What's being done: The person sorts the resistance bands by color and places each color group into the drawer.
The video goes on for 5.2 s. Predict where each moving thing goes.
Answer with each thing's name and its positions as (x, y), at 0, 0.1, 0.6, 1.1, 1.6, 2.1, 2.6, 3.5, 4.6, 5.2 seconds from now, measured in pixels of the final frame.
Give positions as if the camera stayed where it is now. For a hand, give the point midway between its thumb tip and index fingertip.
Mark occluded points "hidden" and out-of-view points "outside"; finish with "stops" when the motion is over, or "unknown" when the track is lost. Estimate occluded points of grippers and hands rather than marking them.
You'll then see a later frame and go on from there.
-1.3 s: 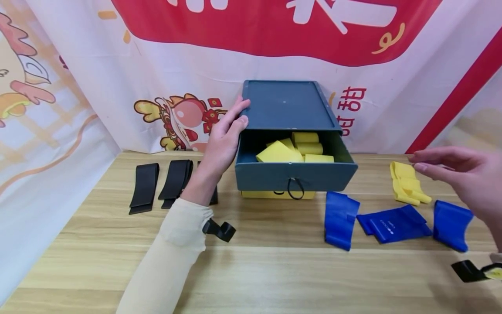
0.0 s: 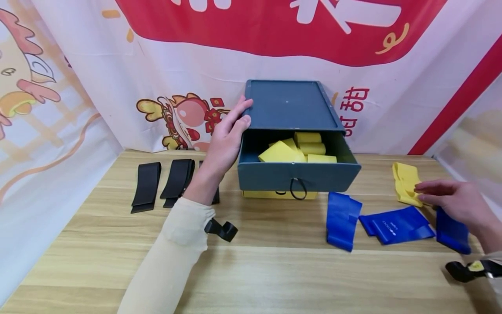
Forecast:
yellow resistance band: (407, 184) (407, 184) (405, 183) (406, 182) (404, 179) (407, 174) (407, 173) (389, 148) (387, 105) (320, 108)
right hand: (411, 189) (410, 188) (400, 191) (400, 194) (405, 186) (413, 164) (415, 144) (395, 110) (393, 49) (316, 55)

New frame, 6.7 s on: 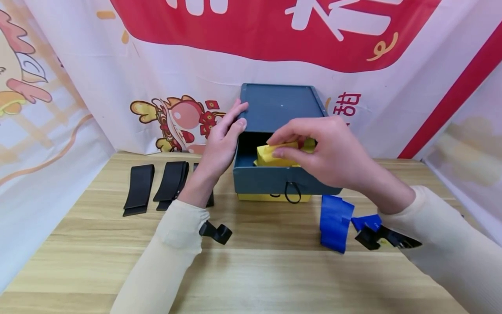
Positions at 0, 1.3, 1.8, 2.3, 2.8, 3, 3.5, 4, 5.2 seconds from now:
dark teal drawer with black loop: (289, 176) (289, 176) (289, 176) (289, 176) (289, 176) (289, 176) (291, 176) (291, 172) (285, 157)
right hand: (268, 150) (284, 150) (286, 144) (295, 144) (307, 172) (299, 187) (288, 189) (286, 185) (283, 163)

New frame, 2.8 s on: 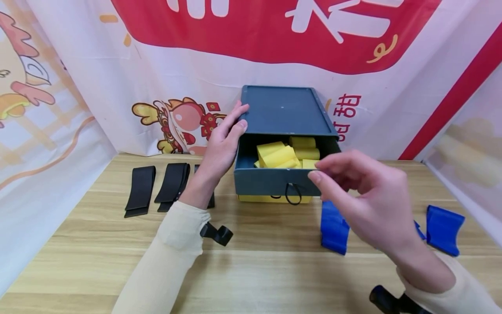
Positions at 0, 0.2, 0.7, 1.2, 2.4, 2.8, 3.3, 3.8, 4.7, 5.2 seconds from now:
dark teal drawer with black loop: (292, 178) (292, 178) (291, 177) (291, 173) (285, 158) (285, 153) (286, 149) stops
right hand: (307, 173) (300, 188) (288, 190) (287, 186) (283, 164) (282, 158) (282, 155) (286, 153) (283, 178) (278, 181)

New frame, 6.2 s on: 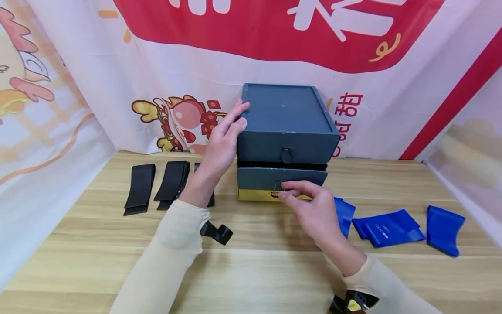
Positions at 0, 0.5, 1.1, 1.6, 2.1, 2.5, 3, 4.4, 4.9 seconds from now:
dark teal drawer with pale loop: (281, 178) (282, 186) (283, 192) (284, 196) stops
blue resistance band: (344, 216) (344, 216) (344, 216) (344, 216) (344, 216) (344, 216) (344, 216) (344, 216) (336, 227)
right hand: (275, 189) (277, 200) (278, 209) (280, 214) (279, 216) (285, 215) (331, 199) (338, 190) (336, 195)

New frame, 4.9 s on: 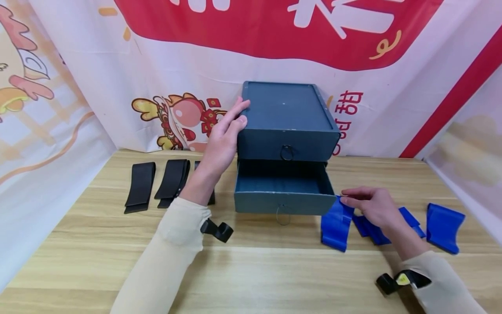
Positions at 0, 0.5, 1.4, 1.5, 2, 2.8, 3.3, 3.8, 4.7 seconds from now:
blue resistance band: (336, 224) (336, 224) (344, 199) (345, 197) (350, 184) (355, 156) (332, 156) (316, 155) (308, 178)
right hand: (336, 193) (338, 199) (349, 173) (351, 171) (359, 157) (367, 119) (340, 116) (322, 127) (311, 166)

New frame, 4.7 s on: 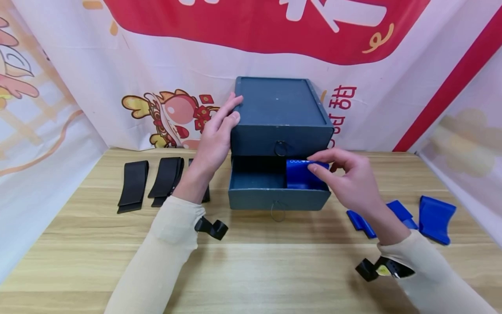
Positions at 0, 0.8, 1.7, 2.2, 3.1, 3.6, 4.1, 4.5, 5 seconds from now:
right hand: (305, 163) (301, 167) (302, 166) (304, 163) (338, 165) (360, 178) (356, 203) (353, 213) (345, 211)

